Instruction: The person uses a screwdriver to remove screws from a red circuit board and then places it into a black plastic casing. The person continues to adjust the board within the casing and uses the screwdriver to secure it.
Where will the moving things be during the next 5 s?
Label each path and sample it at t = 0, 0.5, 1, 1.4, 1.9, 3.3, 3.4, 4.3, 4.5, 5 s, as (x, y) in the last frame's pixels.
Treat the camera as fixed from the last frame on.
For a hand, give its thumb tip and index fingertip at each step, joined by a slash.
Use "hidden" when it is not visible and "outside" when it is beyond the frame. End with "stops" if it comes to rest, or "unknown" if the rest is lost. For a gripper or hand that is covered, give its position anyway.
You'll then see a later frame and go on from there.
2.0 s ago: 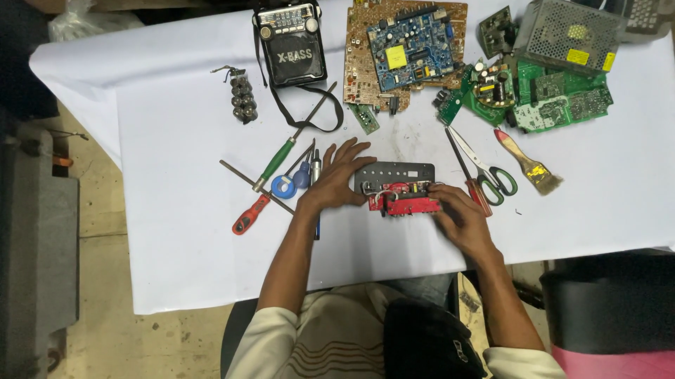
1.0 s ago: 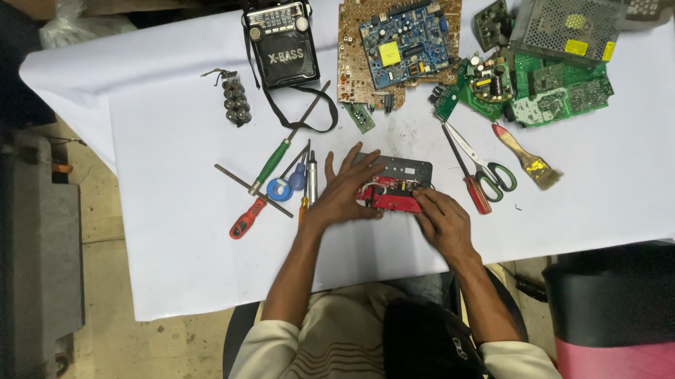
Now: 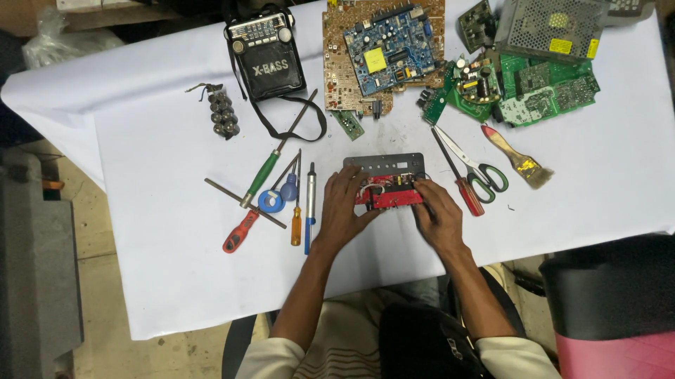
red-handled screwdriver with dark shaft: (459, 177) (459, 177) (465, 177) (459, 175) (489, 205) (430, 216) (430, 216) (425, 218) (424, 218) (406, 217)
left hand: (381, 211)/(368, 174) (379, 206)/(375, 173) (379, 207)/(379, 178) (375, 207)/(375, 177) (383, 211)/(376, 183) stops
right hand: (413, 199)/(414, 184) (405, 204)/(416, 182) (474, 203)/(481, 195) (463, 205)/(478, 198) (536, 226)/(545, 216) (461, 231)/(480, 212) (464, 232)/(482, 212) (459, 236)/(479, 216) (457, 239)/(479, 219) (431, 234)/(444, 204)

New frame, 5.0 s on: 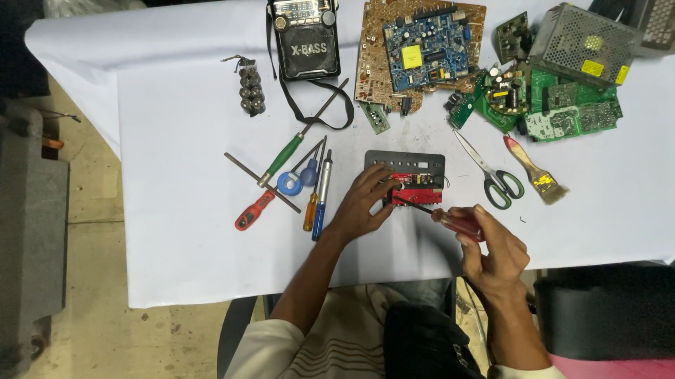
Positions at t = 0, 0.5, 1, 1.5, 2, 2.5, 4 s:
red circuit board: (415, 191) (415, 189) (415, 189) (416, 189) (416, 188) (418, 174) (417, 174)
black plastic casing: (404, 165) (405, 165) (405, 165) (405, 164) (405, 164) (406, 149) (406, 150)
red-handled screwdriver with dark shaft: (438, 215) (427, 209) (441, 207) (435, 209) (423, 212) (428, 189) (424, 185)
left hand: (392, 204)/(400, 182) (392, 203)/(400, 181) (393, 202)/(401, 181) (394, 203)/(401, 180) (394, 201)/(401, 179) (396, 188)/(402, 165) (397, 188)/(400, 164)
right hand: (460, 234)/(478, 206) (429, 223)/(438, 198) (449, 217)/(481, 188) (437, 223)/(461, 197) (432, 228)/(441, 215) (435, 201)/(448, 186) (436, 198)/(436, 185)

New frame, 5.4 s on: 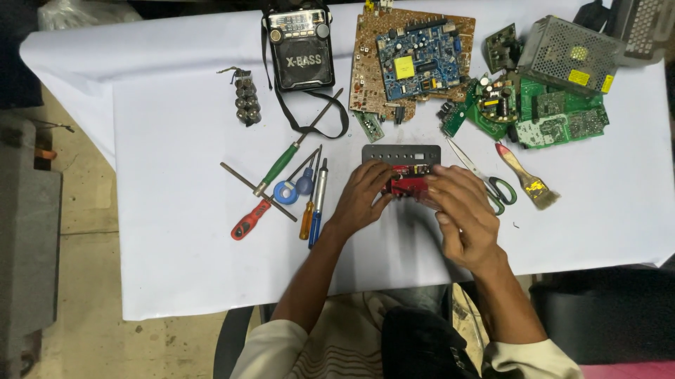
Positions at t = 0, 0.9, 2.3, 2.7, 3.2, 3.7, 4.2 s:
red-handled screwdriver with dark shaft: (424, 196) (425, 194) (501, 198) (500, 196) (495, 195) (483, 194) (479, 196)
right hand: (438, 215)/(428, 190) (431, 209)/(436, 190) (521, 206)/(569, 197) (514, 202)/(566, 190) (508, 201)/(558, 186) (491, 198)/(516, 186) (493, 204)/(513, 193)

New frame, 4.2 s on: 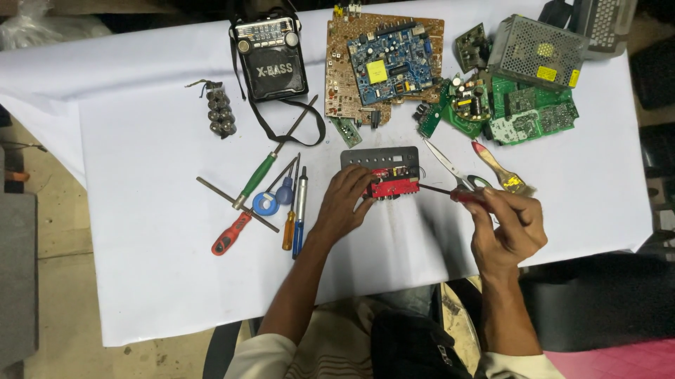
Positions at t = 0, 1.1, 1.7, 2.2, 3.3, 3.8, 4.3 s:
red-handled screwdriver with dark shaft: (458, 195) (459, 191) (463, 192) (464, 188) (462, 187) (463, 189) (490, 197)
right hand: (472, 202)/(490, 190) (491, 204)/(486, 176) (488, 200)/(501, 173) (501, 207)/(504, 163) (475, 197)/(498, 169) (482, 195)/(511, 162) (520, 211)/(552, 198)

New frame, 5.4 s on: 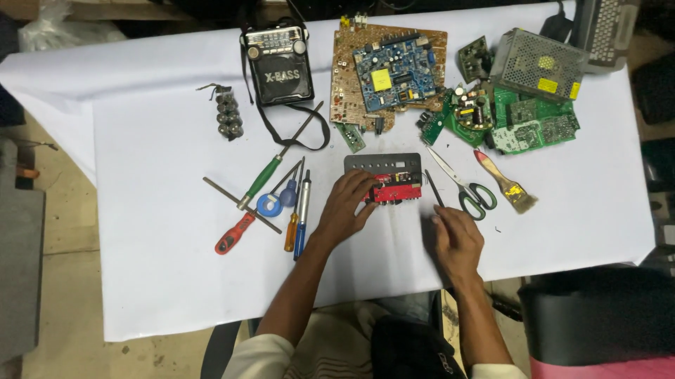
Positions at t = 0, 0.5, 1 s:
right hand: (436, 217)/(436, 209) (376, 198)/(383, 201) (375, 202)/(386, 197)

